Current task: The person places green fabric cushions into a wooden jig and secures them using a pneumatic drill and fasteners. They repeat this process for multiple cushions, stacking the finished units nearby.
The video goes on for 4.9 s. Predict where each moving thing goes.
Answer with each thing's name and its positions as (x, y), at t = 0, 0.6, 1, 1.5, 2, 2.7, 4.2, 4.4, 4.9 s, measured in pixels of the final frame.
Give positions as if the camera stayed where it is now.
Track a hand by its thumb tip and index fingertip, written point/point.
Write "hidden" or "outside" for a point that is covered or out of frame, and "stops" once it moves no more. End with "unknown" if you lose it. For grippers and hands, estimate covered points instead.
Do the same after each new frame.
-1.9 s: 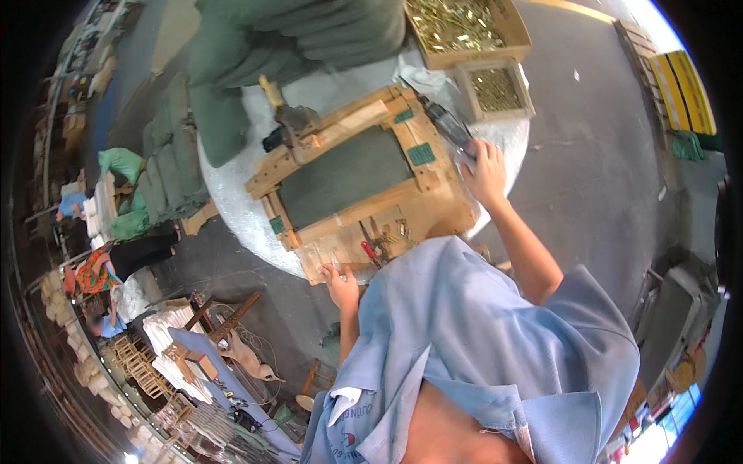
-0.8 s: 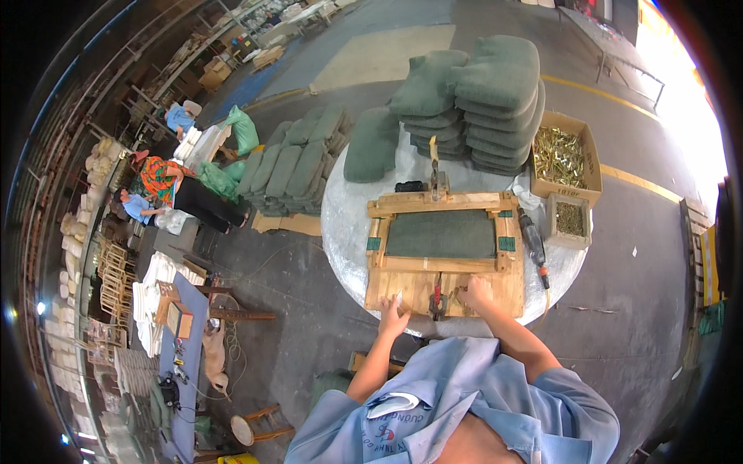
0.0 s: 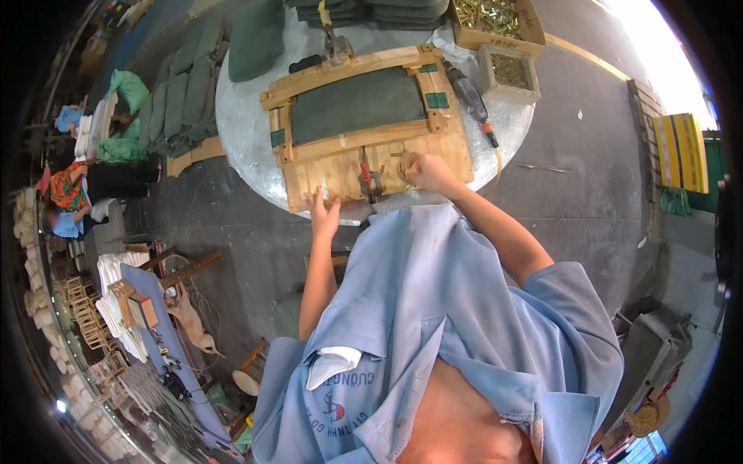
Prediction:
small brass bracket: hidden hidden (380, 163) (328, 132) (290, 112) stops
left hand: (339, 199)/(317, 186) (344, 180)/(335, 176) (369, 158)/(374, 158) (304, 119)/(300, 125) (295, 114)/(288, 124) (294, 114)/(289, 126) stops
right hand: (409, 174)/(411, 168) (410, 177)/(412, 173) (387, 164)/(388, 158) (426, 157)/(427, 158) (439, 154)/(439, 155) (440, 155)/(440, 155) (419, 90)/(423, 88) (417, 78)/(415, 77) (415, 83)/(417, 78)

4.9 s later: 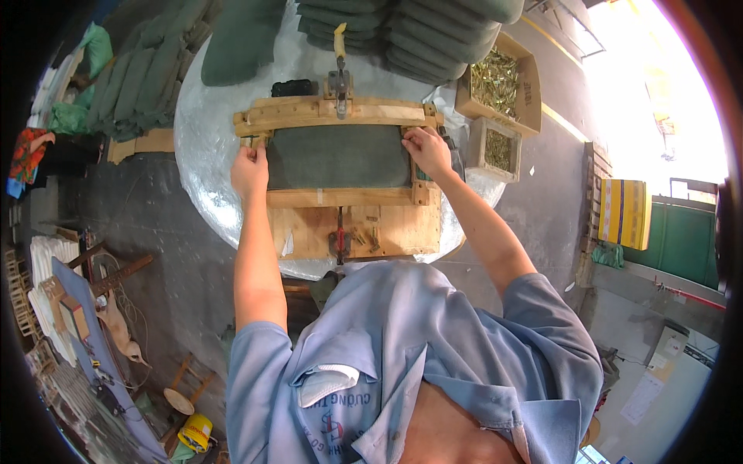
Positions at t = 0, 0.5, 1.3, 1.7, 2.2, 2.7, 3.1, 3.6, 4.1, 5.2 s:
grey pneumatic screwdriver with orange collar: (454, 157) (447, 155) (475, 247) (483, 286) (542, 287) (561, 206) (555, 199) (588, 291) (574, 326) (543, 313)
left hand: (262, 144)/(256, 157) (264, 147)/(258, 158) (386, 211)/(380, 206) (452, 215)/(444, 219) (488, 204)/(480, 216) (319, 196)/(333, 206) (364, 199)/(372, 208) (462, 145)/(461, 167) (379, 144)/(429, 160) (400, 209)/(408, 214)
right hand: (406, 143)/(409, 137) (438, 166)/(453, 152) (456, 248)/(460, 238) (456, 287)/(470, 281) (481, 248)/(504, 209) (507, 172)/(527, 171) (506, 172)/(527, 170) (518, 256)/(536, 227) (508, 289)/(528, 250) (478, 280)/(500, 242)

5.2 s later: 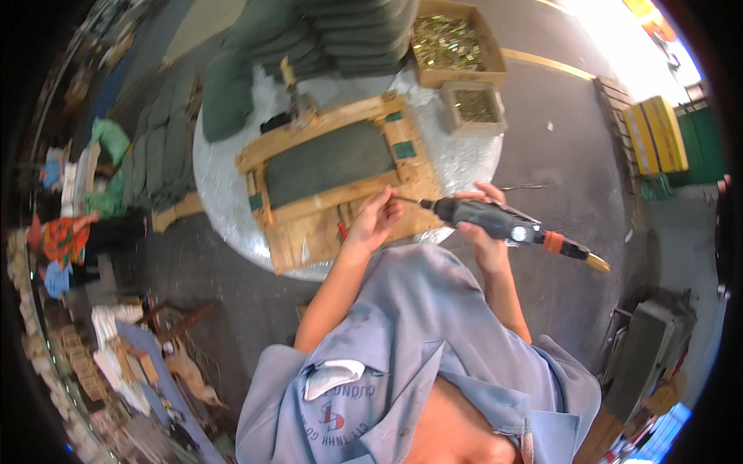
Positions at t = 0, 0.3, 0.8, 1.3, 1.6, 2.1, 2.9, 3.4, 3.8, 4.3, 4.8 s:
grey pneumatic screwdriver with orange collar: (492, 220) (509, 167) (507, 137) (523, 165) (509, 186) (521, 206) (552, 230) (550, 249) (551, 269) (527, 241) (523, 245)
small brass screw: hidden hidden hidden hidden hidden hidden hidden (490, 152) (502, 168) (435, 155) (426, 174)
left hand: (382, 189)/(393, 191) (367, 187)/(373, 191) (346, 189)/(355, 192) (373, 167)/(384, 170) (390, 130)/(405, 134) (410, 126)/(415, 128) (466, 123)/(479, 136) (465, 123)/(468, 130) (471, 129)/(473, 140) (423, 145)/(430, 147) (415, 173)/(418, 166)
right hand: (460, 226)/(475, 183) (479, 158)/(498, 138) (484, 122)/(505, 114) (507, 149)/(526, 135) (500, 179)/(510, 152) (517, 198)/(527, 173) (555, 226)/(562, 206) (552, 243)/(559, 220) (552, 265)/(563, 243) (522, 236)/(533, 207) (522, 246)/(532, 212)

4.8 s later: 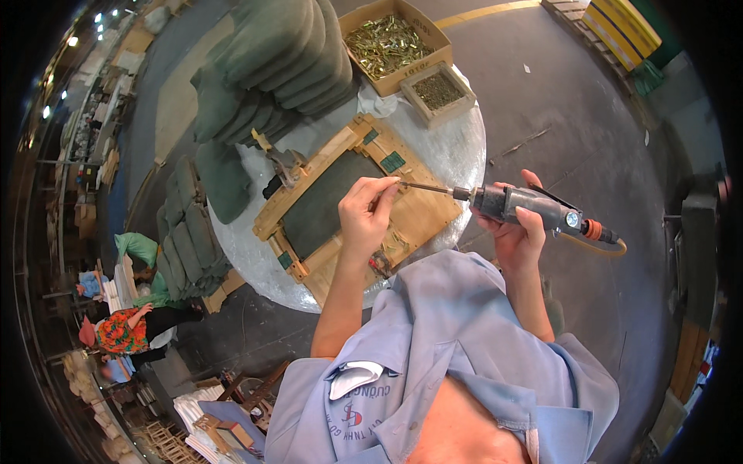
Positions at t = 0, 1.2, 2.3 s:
grey pneumatic screwdriver with orange collar: (525, 208) (455, 141) (390, 126)
small brass screw: (404, 183) (373, 156) (345, 151)
left hand: (395, 186)/(395, 179) (364, 171)/(359, 163) (375, 177)/(376, 157)
right hand: (520, 210)/(522, 170) (423, 151)/(436, 115) (369, 142)/(369, 114)

